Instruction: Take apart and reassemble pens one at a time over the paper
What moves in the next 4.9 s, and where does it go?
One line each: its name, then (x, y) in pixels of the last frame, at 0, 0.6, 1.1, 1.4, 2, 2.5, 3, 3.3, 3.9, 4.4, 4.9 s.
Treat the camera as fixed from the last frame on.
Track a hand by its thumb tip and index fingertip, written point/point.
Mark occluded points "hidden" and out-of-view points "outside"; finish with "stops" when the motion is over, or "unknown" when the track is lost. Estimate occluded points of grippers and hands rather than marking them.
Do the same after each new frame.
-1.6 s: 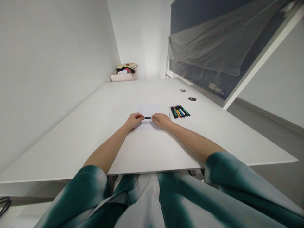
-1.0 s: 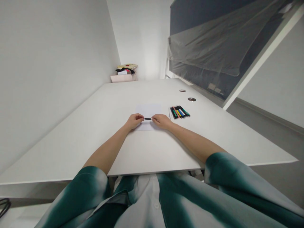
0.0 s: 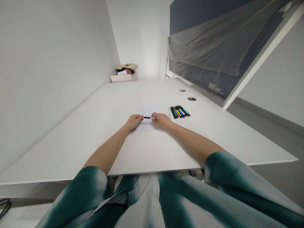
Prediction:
white pen with black grip: (152, 118) (151, 118) (151, 118) (151, 118) (151, 116) (151, 112) (153, 111) (153, 111) (161, 112) (158, 113) (161, 111)
left hand: (143, 116)/(142, 121) (144, 116)/(142, 121) (144, 118)/(143, 120) (144, 119)/(143, 120) (141, 119)/(142, 118) (143, 119)/(143, 118) (146, 119)/(146, 119) (147, 121)/(147, 121) (146, 124)/(143, 119) stops
right hand: (153, 120)/(151, 117) (151, 119)/(150, 119) (151, 119)/(150, 119) (151, 119)/(151, 120) (154, 115)/(155, 113) (160, 104)/(155, 109) (161, 101)/(153, 110) (153, 107)/(149, 113) (156, 113)/(155, 117) (153, 116)/(155, 121) (154, 111)/(154, 114)

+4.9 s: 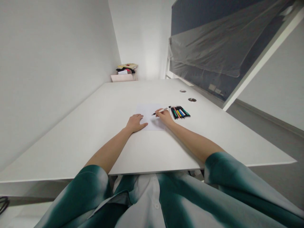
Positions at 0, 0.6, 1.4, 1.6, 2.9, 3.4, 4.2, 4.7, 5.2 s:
white pen with black grip: (161, 111) (153, 113) (151, 115) (149, 121) (167, 113) (168, 113) stops
left hand: (146, 123)/(144, 117) (146, 119)/(146, 119) (142, 119)/(143, 118) (140, 121)/(142, 120) (140, 119)/(140, 113) (140, 120)/(140, 116) (140, 121)/(140, 118) (139, 119)/(139, 117) (142, 122)/(139, 116)
right hand: (155, 112)/(155, 114) (158, 105)/(154, 113) (157, 109)/(153, 113) (151, 122)/(149, 122) (166, 114)/(167, 113) (169, 113)/(169, 113) (169, 113)/(169, 113) (164, 113)/(163, 112) (152, 122)/(154, 118)

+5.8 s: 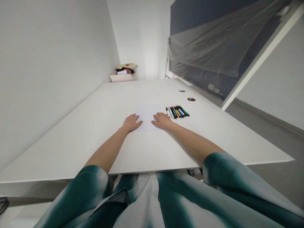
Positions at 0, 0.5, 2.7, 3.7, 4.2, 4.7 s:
left hand: (142, 121)/(138, 116) (142, 122)/(138, 116) outside outside outside outside

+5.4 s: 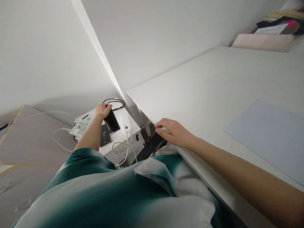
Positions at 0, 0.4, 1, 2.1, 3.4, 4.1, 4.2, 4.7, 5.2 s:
black smartphone: (112, 120) (145, 117) (145, 120) (146, 119) (149, 110) stops
left hand: (111, 105)/(111, 110) (157, 95)/(150, 104) (152, 85)/(150, 92) (148, 100)/(149, 104) (143, 122)/(152, 107) (144, 125)/(150, 106) (143, 123)/(150, 105) (143, 123)/(150, 106) (142, 116)/(148, 105)
right hand: (155, 130)/(153, 131) (152, 103)/(137, 111) (149, 110)/(139, 119) (152, 107)/(143, 115) (145, 121)/(149, 115) unknown

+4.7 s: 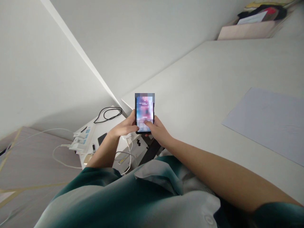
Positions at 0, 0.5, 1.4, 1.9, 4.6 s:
left hand: (139, 129)/(145, 111) (138, 123)/(143, 110) (139, 126)/(145, 114) (138, 130)/(146, 111) unknown

